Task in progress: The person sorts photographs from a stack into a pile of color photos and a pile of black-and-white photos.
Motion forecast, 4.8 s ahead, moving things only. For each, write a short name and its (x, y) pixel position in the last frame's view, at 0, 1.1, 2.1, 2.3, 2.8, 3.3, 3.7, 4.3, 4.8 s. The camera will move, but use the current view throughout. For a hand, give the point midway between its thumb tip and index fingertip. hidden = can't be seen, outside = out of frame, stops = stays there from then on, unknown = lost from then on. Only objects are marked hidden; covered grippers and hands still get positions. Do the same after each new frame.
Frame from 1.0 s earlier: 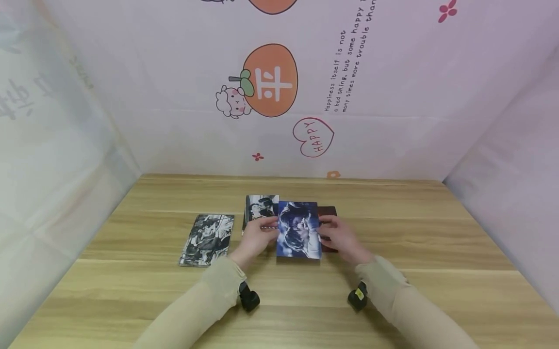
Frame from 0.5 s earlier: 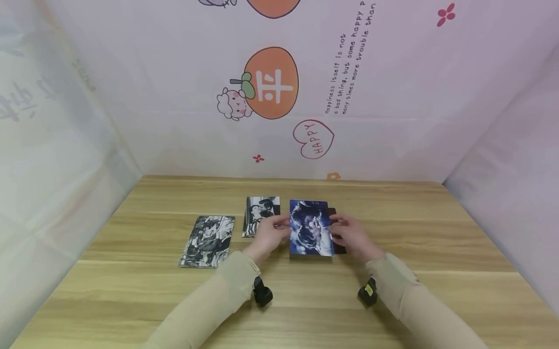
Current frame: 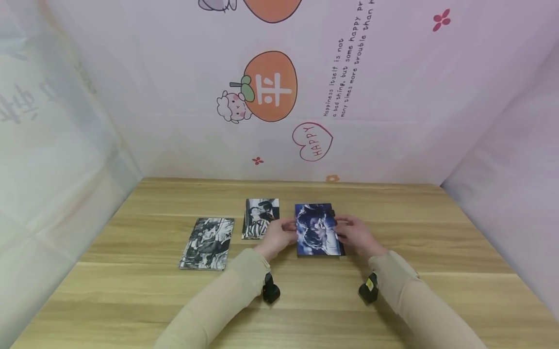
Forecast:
left hand: (303, 229) (305, 230) (309, 230) (307, 229) (299, 226) (289, 227) (281, 229) (270, 223) (258, 216)
right hand: (339, 224) (342, 226) (343, 225) (342, 224) (337, 223) (327, 224) (317, 224) (301, 219) (297, 215)

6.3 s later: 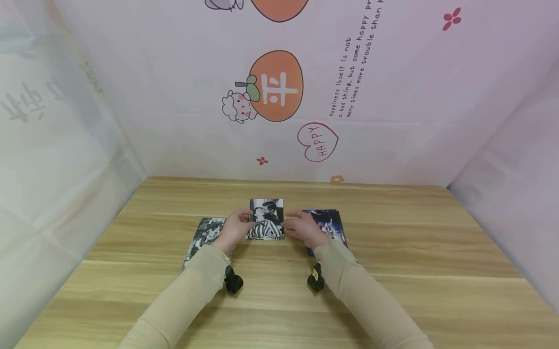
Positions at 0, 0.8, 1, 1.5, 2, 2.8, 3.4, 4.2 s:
black-and-white photo of couple with striped jacket: (266, 219) (268, 218) (269, 219) (267, 222) (260, 228) (244, 232) (235, 235) (218, 240)
left hand: (260, 217) (257, 216) (257, 217) (255, 220) (247, 224) (231, 231) (221, 233) (204, 239)
right hand: (290, 218) (294, 218) (295, 218) (292, 221) (285, 225) (269, 226) (261, 228) (243, 235)

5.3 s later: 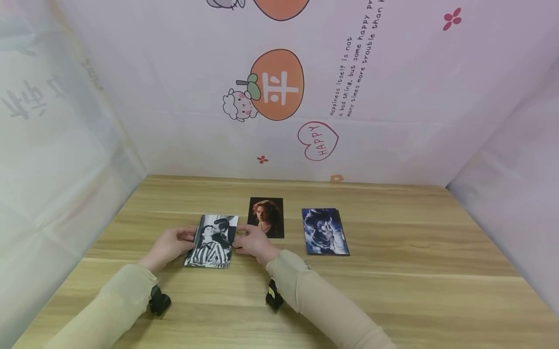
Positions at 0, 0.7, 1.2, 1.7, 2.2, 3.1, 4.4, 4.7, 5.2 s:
left hand: (200, 239) (198, 235) (208, 233) (224, 231) (241, 230) (257, 214) (253, 215) (252, 217) (251, 222)
right hand: (240, 236) (242, 234) (251, 231) (262, 231) (276, 228) (293, 214) (290, 213) stops

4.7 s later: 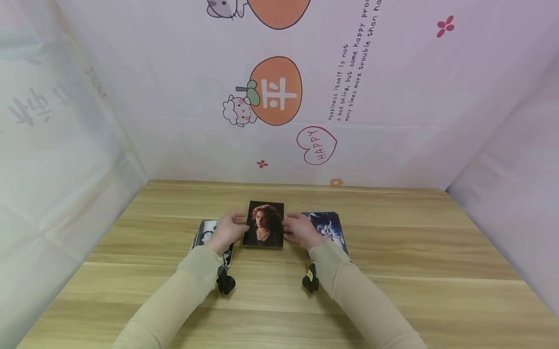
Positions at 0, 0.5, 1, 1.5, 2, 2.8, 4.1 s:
color portrait photo of red-haired woman: (265, 224) (263, 228) (269, 230) (282, 232) (300, 232) (318, 231) (324, 235)
left hand: (252, 221) (251, 225) (257, 227) (268, 229) (286, 230) (304, 230) (309, 233)
right hand: (291, 218) (288, 221) (295, 223) (308, 226) (325, 226) (342, 225) (347, 230)

